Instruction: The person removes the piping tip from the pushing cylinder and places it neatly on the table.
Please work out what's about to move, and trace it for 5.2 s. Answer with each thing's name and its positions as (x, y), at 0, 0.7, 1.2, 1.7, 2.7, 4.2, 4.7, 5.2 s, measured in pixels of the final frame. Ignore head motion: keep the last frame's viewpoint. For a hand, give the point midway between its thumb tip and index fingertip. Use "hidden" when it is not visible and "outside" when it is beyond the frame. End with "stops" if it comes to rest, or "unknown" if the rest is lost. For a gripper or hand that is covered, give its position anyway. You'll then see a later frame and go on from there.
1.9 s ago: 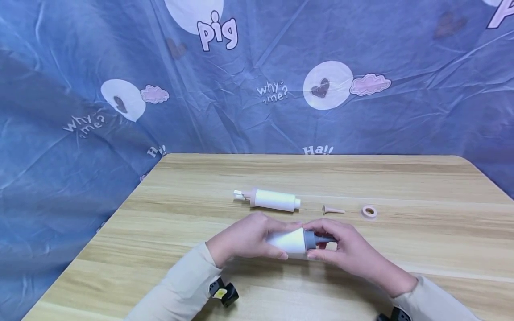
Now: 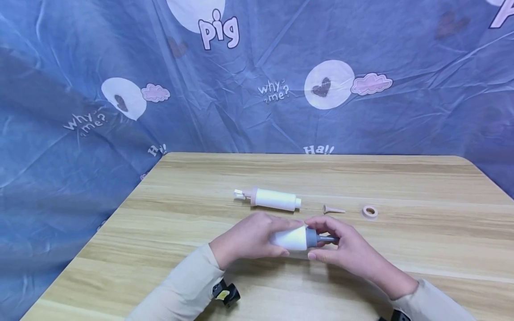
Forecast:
white piping cylinder with gray plunger: (279, 238) (279, 240) (279, 240) (280, 240) (274, 235) (269, 239) (269, 239) (244, 231)
left hand: (301, 242) (300, 243) (300, 243) (300, 243) (294, 238) (283, 242) (285, 243) (299, 238)

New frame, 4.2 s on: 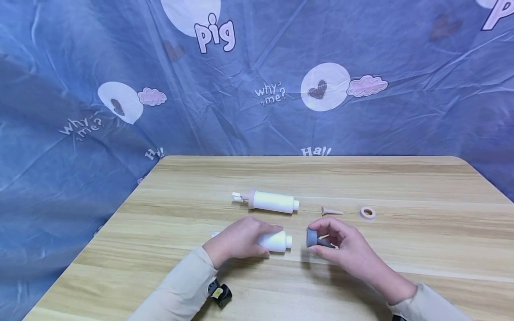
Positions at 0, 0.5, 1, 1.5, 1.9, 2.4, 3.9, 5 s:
white piping cylinder with gray plunger: (267, 242) (266, 243) (241, 236) stops
gray piping tip: (324, 242) (323, 241) hidden hidden hidden (315, 244) (301, 240) (294, 245)
gray screw ring: (312, 237) (310, 237) (306, 239) (304, 240) (304, 239) (302, 238) (299, 239) (303, 246)
left hand: (281, 245) (282, 246) (297, 241) (306, 241) (309, 243) (305, 240) (302, 242) (305, 248)

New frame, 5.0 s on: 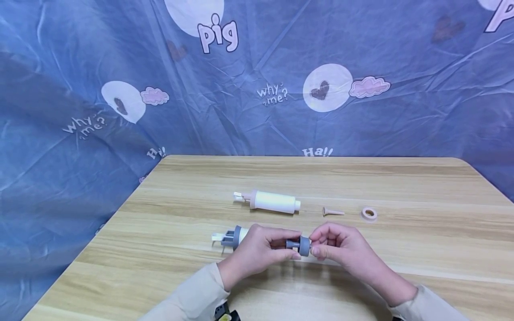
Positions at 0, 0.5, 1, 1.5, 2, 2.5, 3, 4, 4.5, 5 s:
gray piping tip: (296, 245) (295, 241) (295, 240) (297, 240) (299, 238) (303, 236) (312, 237) (339, 238) (343, 239) (346, 243)
gray screw ring: (304, 246) (302, 241) (303, 241) (305, 241) (311, 240) (323, 237) (344, 236) (378, 235) (385, 239) (383, 242)
left hand: (307, 248) (305, 244) (307, 245) (308, 244) (310, 244) (311, 240) (321, 239) (347, 241) (351, 243) (355, 247)
right hand: (318, 248) (316, 242) (312, 245) (311, 244) (317, 242) (330, 239) (354, 236) (382, 234) (387, 236) (385, 242)

